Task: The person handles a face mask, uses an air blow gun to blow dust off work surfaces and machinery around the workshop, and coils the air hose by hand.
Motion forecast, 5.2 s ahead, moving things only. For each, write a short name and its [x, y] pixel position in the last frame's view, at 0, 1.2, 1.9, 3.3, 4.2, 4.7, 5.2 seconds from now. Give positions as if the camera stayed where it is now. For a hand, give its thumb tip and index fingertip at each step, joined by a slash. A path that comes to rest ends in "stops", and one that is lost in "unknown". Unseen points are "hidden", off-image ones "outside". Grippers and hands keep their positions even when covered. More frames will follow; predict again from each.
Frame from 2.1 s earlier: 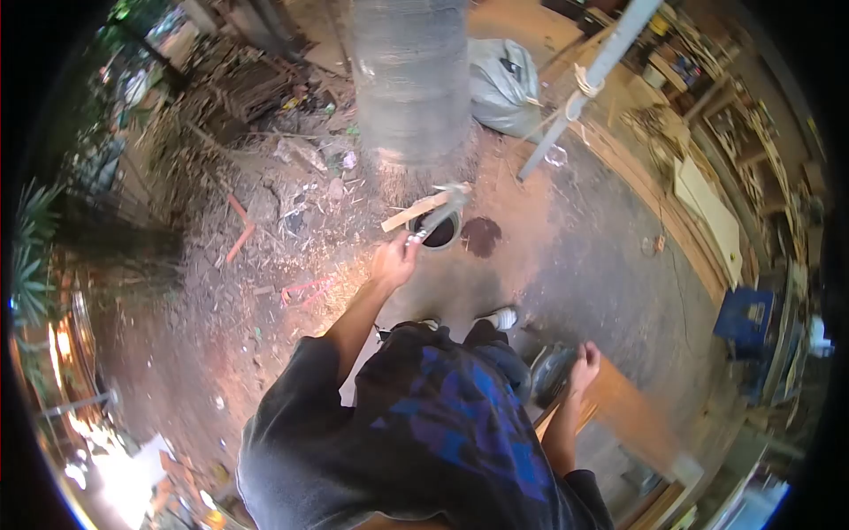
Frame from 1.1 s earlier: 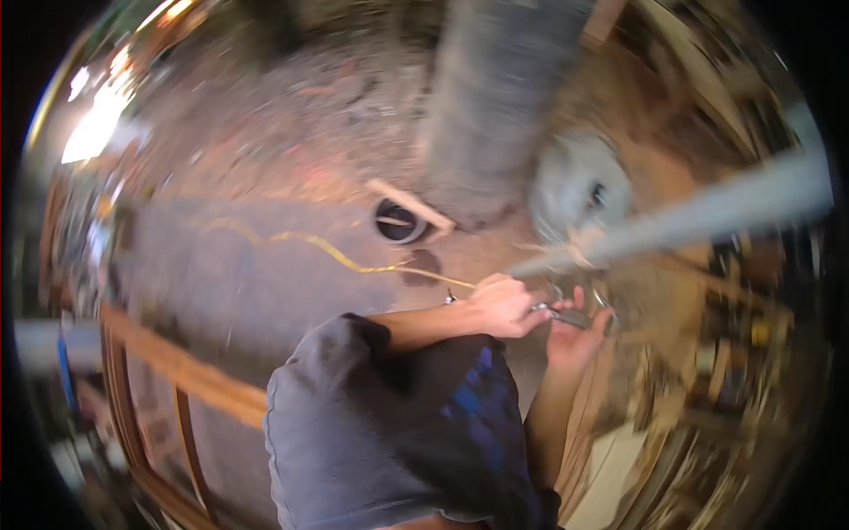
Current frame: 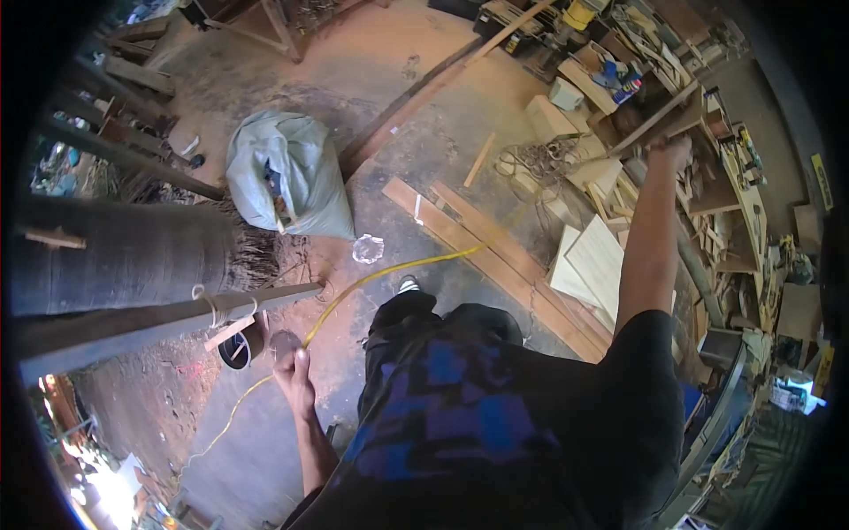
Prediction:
metal air blow gun: [659, 143] [606, 371] [538, 360] [460, 361] [587, 334] [617, 266] [640, 200]
yellow coiled air hose: [358, 284] [526, 341] [450, 422] [392, 454] [502, 386] [539, 297] [571, 189]
left hand: [306, 347]/[300, 370] [540, 290]/[527, 309] [430, 394]/[423, 418] [377, 453]/[387, 472] [509, 376]/[503, 401] [546, 261]/[543, 289] [567, 144]/[570, 170]
right hand: [684, 136]/[675, 132] [621, 364]/[612, 364] [552, 352]/[542, 354] [470, 343]/[462, 355] [604, 321]/[591, 326] [628, 254]/[618, 261] [655, 188]/[645, 192]

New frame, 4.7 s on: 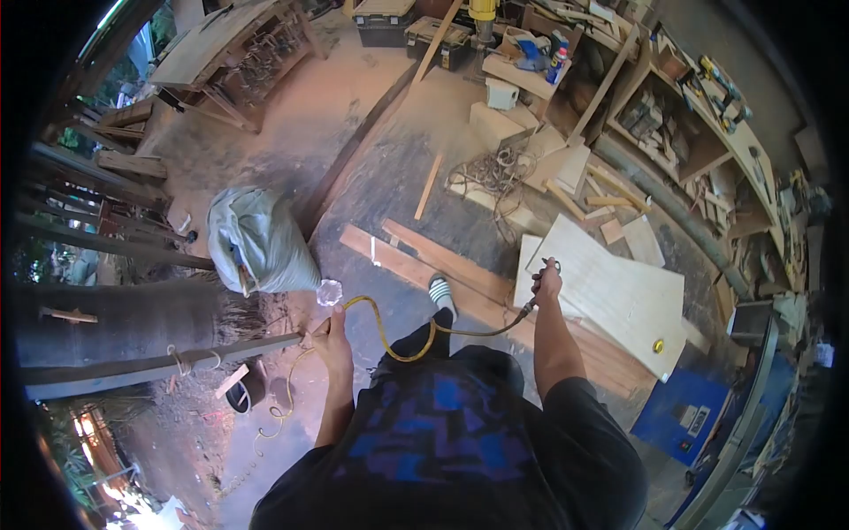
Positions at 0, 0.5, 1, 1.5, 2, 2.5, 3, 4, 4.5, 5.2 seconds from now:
metal air blow gun: [541, 276] [561, 185] [550, 119] [514, 66] [505, 50] [492, 60] [490, 95] [414, 121] [371, 127] [391, 95]
yellow coiled air hose: [383, 338] [393, 213] [434, 126] [447, 89] [439, 75] [434, 84] [425, 98] [358, 175] [298, 219] [294, 156]
left hand: [337, 307]/[340, 335] [332, 178]/[337, 205] [381, 92]/[391, 108] [403, 65]/[419, 78] [416, 62]/[430, 74] [411, 63]/[427, 73] [398, 67]/[416, 75] [314, 136]/[335, 144] [240, 201]/[257, 211] [246, 139]/[259, 147]
right hand: [553, 257]/[542, 269] [579, 163]/[567, 172] [561, 104]/[550, 112] [509, 58]/[512, 74] [502, 42]/[505, 57] [487, 53]/[483, 66] [499, 81]/[490, 87] [410, 106]/[409, 121] [363, 108]/[365, 122] [401, 75]/[391, 86]

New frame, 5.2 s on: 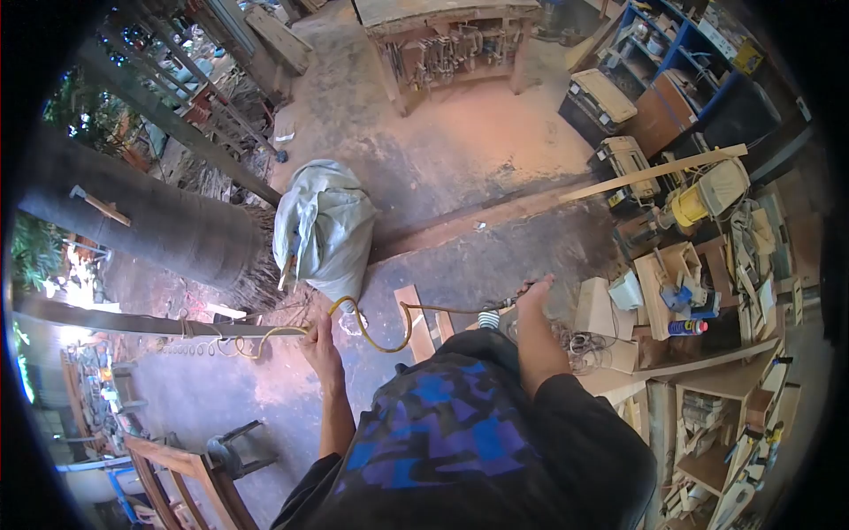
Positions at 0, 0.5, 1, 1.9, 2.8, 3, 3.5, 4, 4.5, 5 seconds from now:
metal air blow gun: [525, 289] [532, 228] [490, 226] [391, 172] [619, 182] [617, 180] [596, 169] [579, 145] [590, 188] [563, 196]
yellow coiled air hose: [370, 339] [409, 281] [384, 258] [294, 184] [497, 153] [525, 148] [537, 146] [535, 140] [507, 151] [464, 183]
left hand: [322, 315]/[330, 341] [376, 253]/[386, 285] [357, 208]/[367, 234] [263, 174]/[265, 190] [463, 118]/[460, 131] [492, 114]/[493, 124] [513, 114]/[517, 124] [511, 114]/[518, 126] [496, 108]/[502, 124] [438, 132]/[443, 150]
right hand: [554, 275]/[534, 280] [556, 215]/[541, 221] [513, 210]/[496, 213] [411, 166]/[397, 165] [632, 171]/[620, 177] [627, 170]/[618, 176] [606, 159]/[599, 164] [587, 137]/[579, 139] [609, 181]/[595, 183] [581, 191]/[569, 192]

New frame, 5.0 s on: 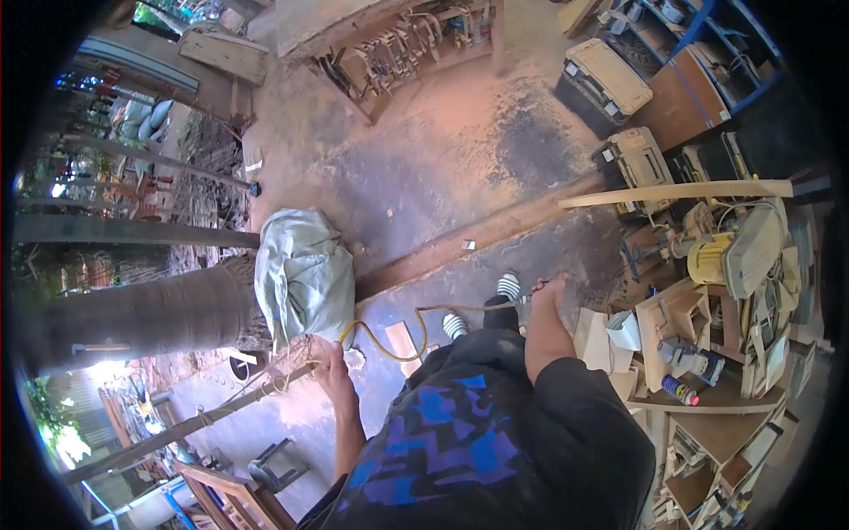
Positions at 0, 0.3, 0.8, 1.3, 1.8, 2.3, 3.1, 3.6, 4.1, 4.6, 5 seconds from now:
metal air blow gun: [540, 285] [525, 289] [489, 274] [499, 251] [509, 219] [524, 206] [477, 184] [498, 171] [568, 186] [629, 174] [628, 178]
yellow coiled air hose: [389, 354] [389, 357] [371, 362] [371, 344] [390, 322] [394, 294] [349, 258] [374, 240] [462, 210] [532, 171] [537, 183]
left hand: [332, 343]/[341, 370] [337, 345]/[348, 375] [324, 355]/[338, 383] [316, 349]/[331, 378] [333, 323]/[346, 352] [336, 299]/[350, 328] [300, 243]/[307, 269] [327, 212]/[333, 236] [409, 171]/[412, 194] [473, 144]/[474, 164] [479, 145]/[478, 168]
right hand: [565, 276]/[549, 279] [551, 276]/[534, 281] [510, 266]/[493, 270] [522, 242]/[507, 244] [531, 201]/[517, 206] [549, 182]/[534, 183] [498, 163]/[489, 163] [516, 151]/[507, 156] [586, 171]/[570, 179] [646, 167]/[635, 169] [644, 166]/[631, 171]

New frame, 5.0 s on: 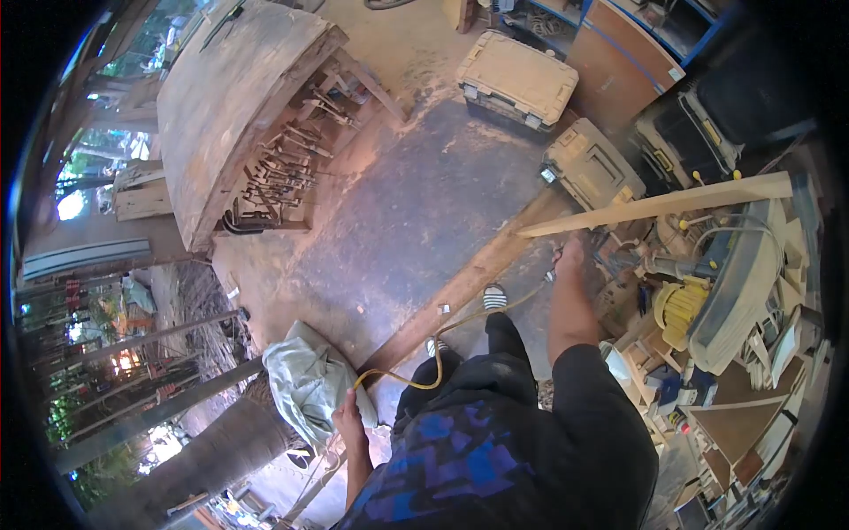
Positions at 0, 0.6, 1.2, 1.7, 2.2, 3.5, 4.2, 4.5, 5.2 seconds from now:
metal air blow gun: [558, 256] [601, 292] [599, 291] [628, 160] [634, 135] [655, 259] [495, 189] [469, 179] [393, 239]
yellow coiled air hose: [419, 384] [429, 402] [409, 438] [452, 417] [475, 418] [439, 433] [405, 372] [397, 360] [359, 401]
left hand: [348, 389]/[354, 414] [357, 398]/[362, 421] [333, 450]/[347, 468] [356, 460]/[374, 475] [391, 458]/[394, 470] [377, 436]/[374, 425] [342, 386]/[338, 387] [339, 377]/[340, 381] [321, 411]/[325, 413]
right hand: [577, 230]/[562, 241] [627, 271]/[607, 281] [637, 257]/[613, 270] [631, 141]/[614, 158] [661, 111]/[635, 118] [682, 228]/[659, 239] [497, 163]/[505, 182] [468, 149]/[477, 167] [374, 223]/[394, 229]

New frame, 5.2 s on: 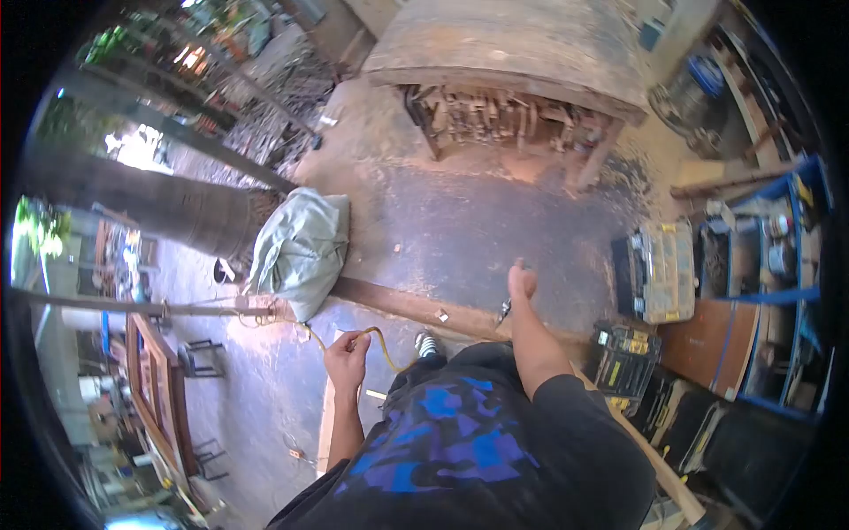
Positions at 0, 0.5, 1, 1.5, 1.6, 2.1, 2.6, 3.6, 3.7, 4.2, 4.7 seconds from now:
metal air blow gun: [517, 278] [300, 273] [264, 240] [250, 185] [259, 170] [334, 138] [329, 138] [359, 117] [364, 104] [358, 79] [547, 15]
yellow coiled air hose: [385, 348] [281, 337] [264, 304] [259, 254] [262, 240] [262, 223] [260, 216] [257, 165] [258, 156] [257, 164] [340, 116]
left hand: [366, 336]/[362, 336] [255, 331]/[258, 334] [245, 307]/[249, 309] [236, 262]/[239, 265] [239, 249]/[242, 251] [236, 218]/[239, 222] [235, 209]/[239, 214] [242, 149]/[247, 154] [246, 143]/[251, 147] [250, 147]/[255, 150] [300, 125]/[305, 129]
right hand: [523, 257]/[523, 273] [294, 280]/[300, 271] [262, 246]/[266, 242] [251, 186]/[254, 183] [253, 173]/[260, 169] [338, 118]/[334, 132] [334, 120]/[329, 132] [367, 100]/[365, 112] [372, 83]/[372, 96] [359, 62]/[361, 78] [536, 1]/[549, 25]

